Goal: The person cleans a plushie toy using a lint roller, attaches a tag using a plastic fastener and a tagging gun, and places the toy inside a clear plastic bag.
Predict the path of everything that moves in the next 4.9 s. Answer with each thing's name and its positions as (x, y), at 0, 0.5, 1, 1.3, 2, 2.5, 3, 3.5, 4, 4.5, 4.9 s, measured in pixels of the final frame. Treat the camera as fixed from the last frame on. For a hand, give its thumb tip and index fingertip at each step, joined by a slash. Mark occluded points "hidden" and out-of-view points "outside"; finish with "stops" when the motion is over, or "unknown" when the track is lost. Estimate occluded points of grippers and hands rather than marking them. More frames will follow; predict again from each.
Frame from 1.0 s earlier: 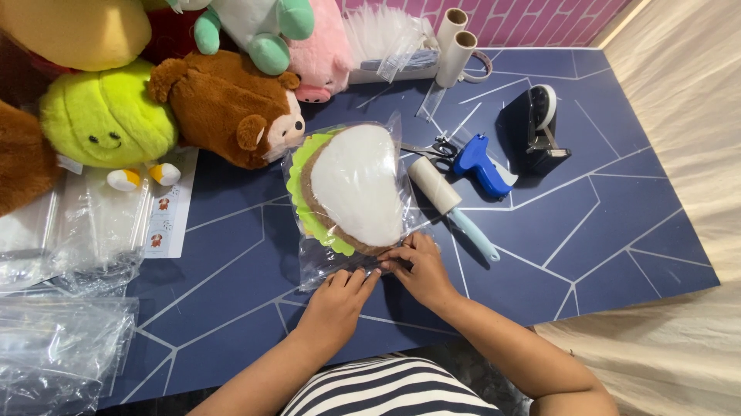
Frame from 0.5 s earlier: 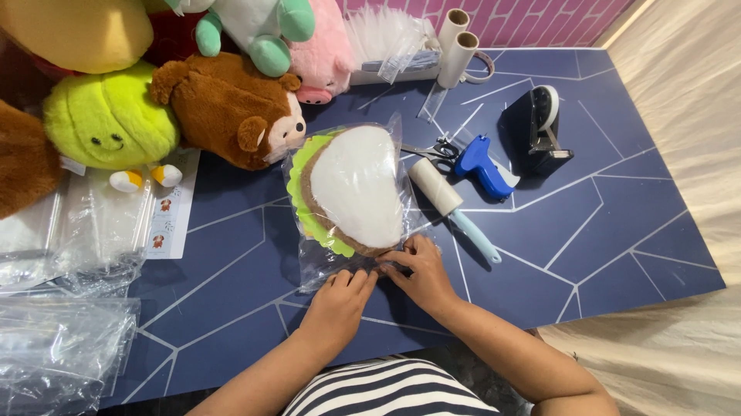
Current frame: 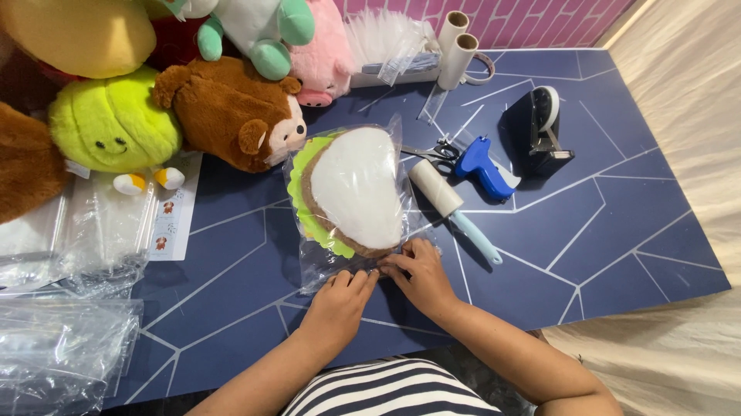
taco plush toy in clear plastic bag: (350, 195) (347, 194) (347, 196) (369, 217) (428, 217) (440, 217) (420, 222) (417, 212) (367, 218) (371, 197) (366, 221)
left hand: (354, 295)/(376, 271) (346, 303)/(369, 279) (258, 256)/(257, 229) (326, 261)/(286, 195) (371, 162)/(374, 168) (373, 130)/(375, 130) (347, 136)/(349, 145) (377, 228)/(372, 158) (307, 206)/(306, 199) (304, 190)/(271, 150) (331, 356)/(326, 329)
right hand: (386, 267)/(383, 261) (377, 293)/(385, 278) (376, 258)/(373, 253) (453, 214)/(460, 211) (481, 248)/(485, 197) (486, 263)/(497, 193) (528, 192)/(517, 191) (549, 174)/(526, 162) (486, 209)/(472, 177) (451, 226)/(450, 219) (450, 293)/(441, 279)

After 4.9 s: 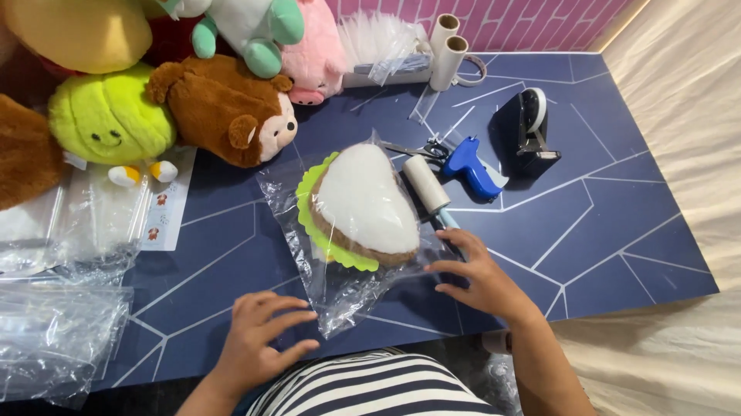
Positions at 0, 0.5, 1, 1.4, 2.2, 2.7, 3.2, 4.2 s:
taco plush toy in clear plastic bag: (357, 215) (358, 214) (361, 213) (361, 213) (357, 217) (357, 215) (353, 209) (496, 110)
left hand: (316, 344)/(312, 318) (320, 312)/(324, 309) (338, 323)/(335, 305) (317, 310)/(322, 301) (313, 313)/(328, 314) (323, 312)/(315, 310) (296, 316)/(230, 273) (453, 107)/(444, 87)
right hand: (437, 287)/(428, 273) (436, 268)/(434, 269) (434, 271)/(433, 271) (432, 272)/(431, 275) (431, 265)/(447, 251) (387, 314)/(393, 299) (405, 244)/(404, 238) (498, 153)/(549, 98)

